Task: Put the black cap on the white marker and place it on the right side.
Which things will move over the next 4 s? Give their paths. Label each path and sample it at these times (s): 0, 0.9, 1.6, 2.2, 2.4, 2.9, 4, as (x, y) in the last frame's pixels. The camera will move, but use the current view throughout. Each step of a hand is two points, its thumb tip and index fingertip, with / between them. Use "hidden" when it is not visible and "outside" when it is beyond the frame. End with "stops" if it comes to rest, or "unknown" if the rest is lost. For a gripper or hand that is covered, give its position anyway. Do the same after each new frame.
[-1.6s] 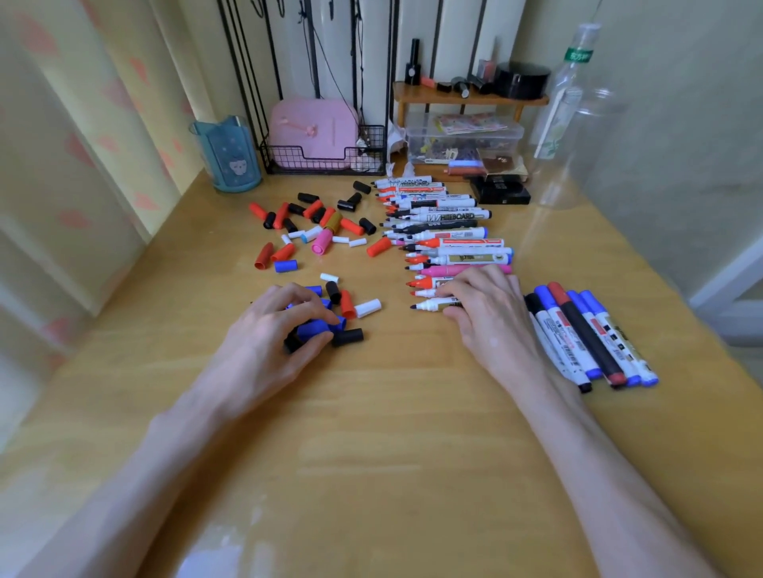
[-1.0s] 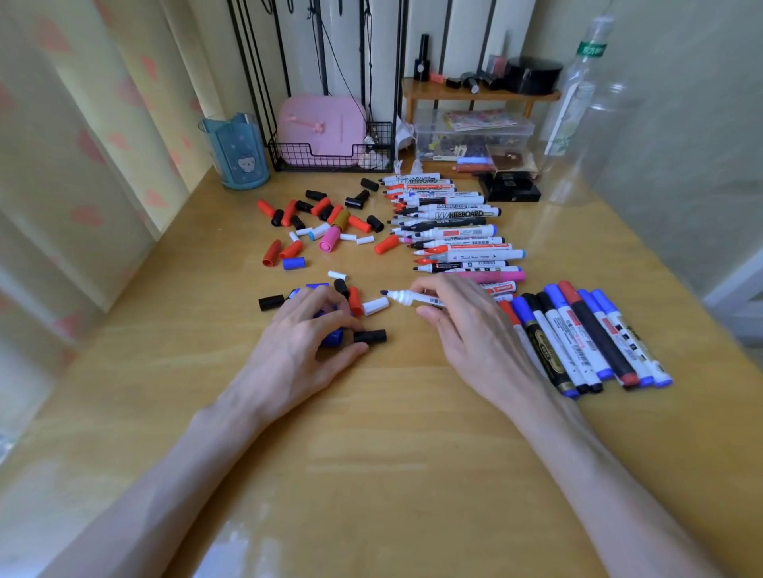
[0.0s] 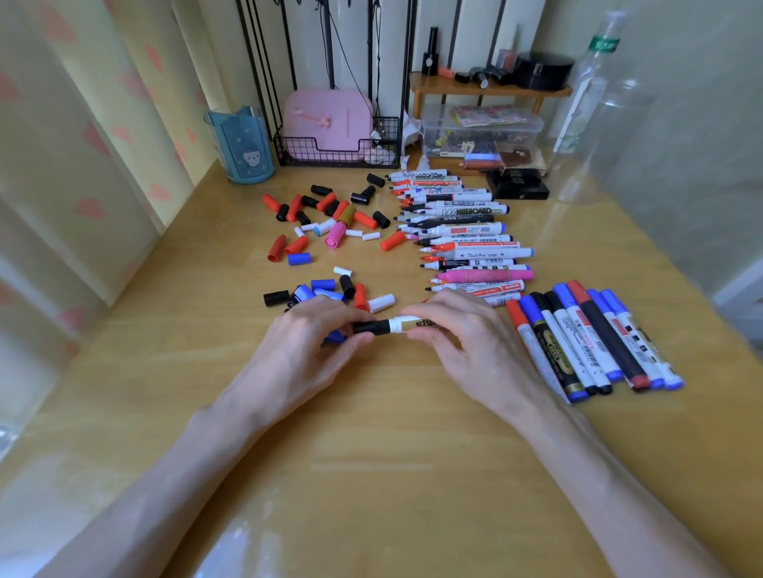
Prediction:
white marker with gold label: (417, 323) (436, 306) (422, 314) (410, 321) (408, 322) (403, 324) (420, 314)
black marker cap: (372, 327) (373, 349) stops
blue marker cap with clip: (335, 337) (335, 337) (351, 316) (367, 323) (367, 324) (362, 326) (330, 338)
left hand: (368, 335)/(370, 319) (370, 345)/(360, 312) (350, 326)/(349, 311) (369, 332)/(365, 326) (367, 334)/(360, 326) (356, 325)/(368, 317) (337, 306)/(337, 302)
right hand: (412, 328)/(406, 310) (434, 314)/(432, 293) (420, 319)/(414, 298) (411, 326)/(402, 305) (409, 327)/(399, 307) (409, 328)/(393, 310) (422, 322)/(414, 300)

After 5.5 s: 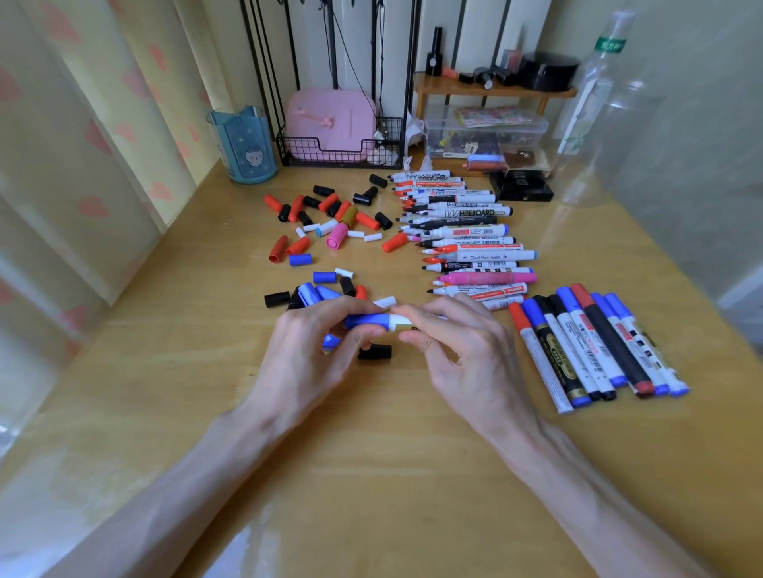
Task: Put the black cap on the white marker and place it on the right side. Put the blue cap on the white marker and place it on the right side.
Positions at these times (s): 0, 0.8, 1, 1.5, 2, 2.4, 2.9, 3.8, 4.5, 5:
white marker with gold label: (409, 323) (408, 318) (417, 308) (421, 309) (423, 308) (420, 304) (417, 313) (412, 320) (580, 313) (579, 326)
blue marker cap: (368, 321) (367, 315) (357, 309) (383, 324) stops
blue marker cap: (308, 294) (308, 294) (308, 294) (308, 294) (338, 295) (351, 306) (359, 311) (373, 320) (559, 287) (555, 291)
left hand: (377, 322)/(376, 311) (371, 314)/(377, 304) (350, 299)/(359, 318) (317, 301)/(295, 278) (350, 306)/(335, 273) (353, 305)/(355, 298) (366, 316)/(372, 304) (379, 325)/(384, 312) (466, 328)/(465, 306) (413, 313)/(423, 300)
right hand: (413, 323)/(406, 308) (408, 322)/(403, 299) (433, 314)/(422, 294) (428, 315)/(421, 297) (425, 314)/(420, 292) (423, 310)/(419, 286) (419, 317)/(412, 295) (411, 325)/(405, 302) (568, 305)/(576, 297) (520, 303)/(526, 289)

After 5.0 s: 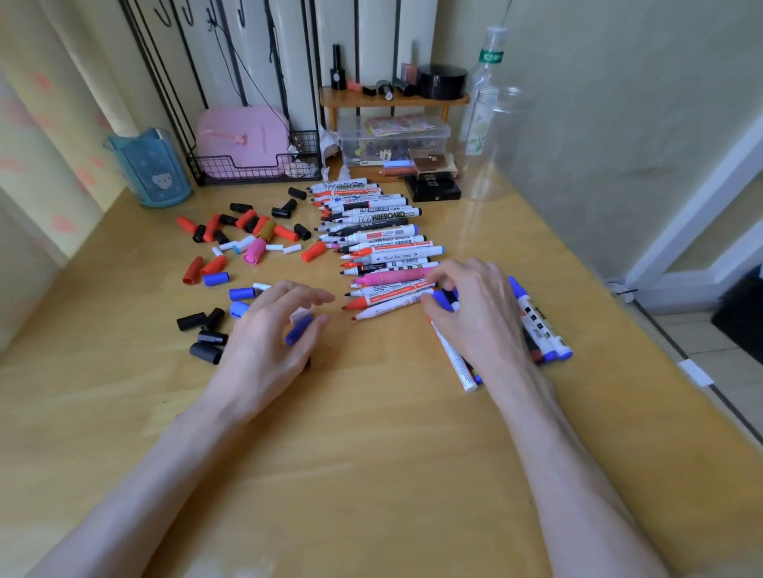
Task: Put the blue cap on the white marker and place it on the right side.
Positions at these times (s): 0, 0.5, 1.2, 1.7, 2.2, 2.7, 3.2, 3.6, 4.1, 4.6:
slim white marker with orange tip: (389, 306) (373, 309) (331, 294) (356, 285) (317, 311) (300, 324) (303, 324) (308, 318) (311, 317) (316, 314)
white marker cap: (294, 312) (294, 312) (294, 312) (298, 304) (264, 322) (277, 331) (282, 330) (260, 340) (262, 332) (262, 332)
left hand: (323, 317)/(332, 303) (217, 325)/(228, 312) (270, 350)/(270, 335) (303, 310)/(293, 304) (269, 333)/(273, 319) (281, 337)/(285, 324) (282, 333)/(288, 323) (259, 340)/(263, 328) (226, 321)/(231, 314) (247, 357)/(238, 344)
right hand: (427, 295)/(430, 282) (379, 322)/(378, 306) (348, 295)/(345, 289) (364, 283)/(366, 276) (340, 315)/(326, 297) (322, 327)/(308, 310) (322, 326)/(309, 311) (331, 320)/(320, 305) (333, 323)/(321, 303) (338, 322)/(326, 300)

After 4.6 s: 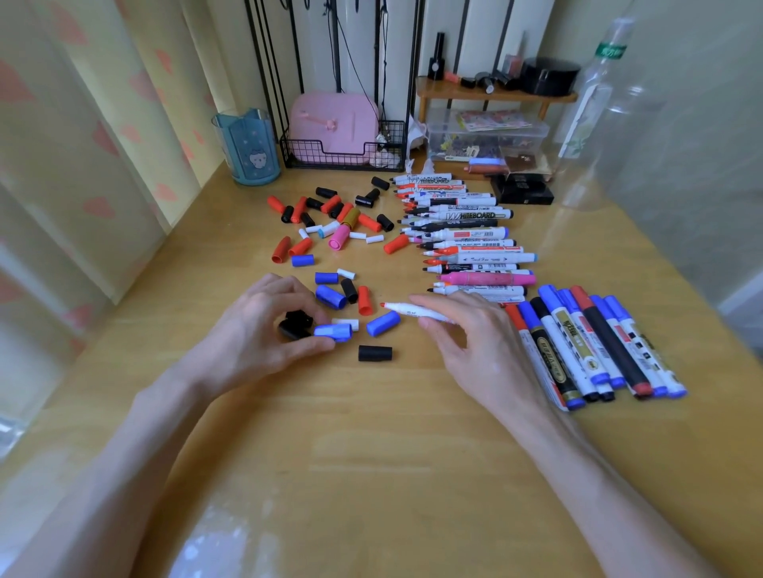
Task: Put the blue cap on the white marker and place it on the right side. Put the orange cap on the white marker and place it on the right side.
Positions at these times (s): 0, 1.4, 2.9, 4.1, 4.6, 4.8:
slim white marker with orange tip: (423, 312) (418, 306) (411, 294) (410, 308) (399, 306) (401, 312)
dark red marker cap with clip: (281, 249) hidden (339, 283) (360, 304) (338, 298) (349, 304)
left hand: (337, 343)/(326, 328) (308, 265)/(311, 246) (336, 295)/(333, 288) (358, 315)/(361, 303) (353, 312)/(360, 299) (360, 309)/(367, 307)
right hand: (425, 320)/(415, 297) (422, 314)/(412, 295) (420, 298)/(408, 281) (415, 311)/(400, 295) (401, 320)/(409, 285) (400, 313)/(391, 303)

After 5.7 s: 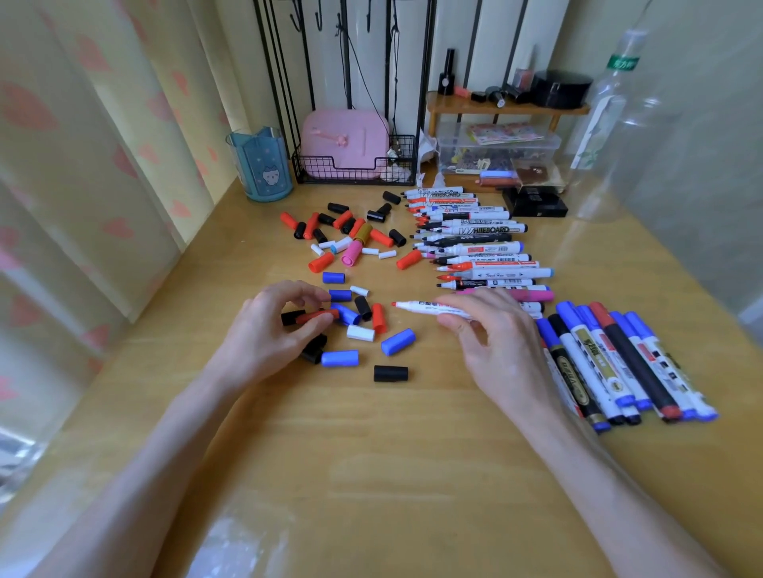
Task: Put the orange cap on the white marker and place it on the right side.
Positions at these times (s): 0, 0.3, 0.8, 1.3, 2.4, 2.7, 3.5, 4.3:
slim white marker with orange tip: (438, 309) (435, 312) (433, 309) (431, 307) (428, 309) (420, 316) (437, 310) (479, 283)
dark red marker cap with clip: (317, 317) (334, 331) stops
orange marker cap: (322, 261) (322, 261) (327, 263) (351, 301) (343, 312) (351, 315) (362, 317) (375, 327)
left hand: (328, 316)/(328, 303) (310, 291)/(311, 294) (321, 259)/(317, 263) (347, 310)/(352, 296) (353, 316)/(355, 307) (355, 322)/(360, 305) (362, 325)/(370, 307) (412, 253)/(397, 249)
right hand: (447, 317)/(441, 300) (441, 319)/(436, 304) (440, 316)/(435, 302) (441, 317)/(432, 298) (442, 316)/(429, 297) (434, 324)/(421, 304) (449, 317)/(437, 302) (491, 290)/(484, 274)

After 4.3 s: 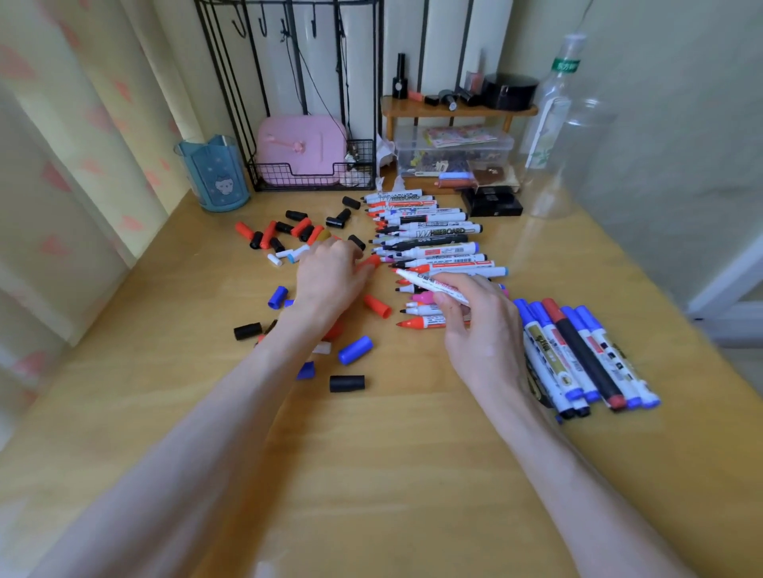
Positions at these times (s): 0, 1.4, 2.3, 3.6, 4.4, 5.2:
slim white marker with orange tip: (433, 286) (392, 314) (411, 302) (410, 299) (388, 311) (387, 323)
orange marker cap: (371, 262) (346, 314) stops
orange marker cap: (267, 235) (267, 235) (268, 233) (336, 290) (320, 321) (336, 325)
left hand: (370, 259)/(355, 255) (345, 318)/(349, 310) (265, 240)/(257, 228) (332, 299)/(332, 286) (337, 328)/(329, 316) (352, 329)/(343, 320)
right hand: (444, 292)/(437, 277) (407, 319)/(396, 305) (421, 309)/(416, 293) (419, 304)/(413, 290) (401, 316)/(390, 300) (388, 326)/(377, 311)

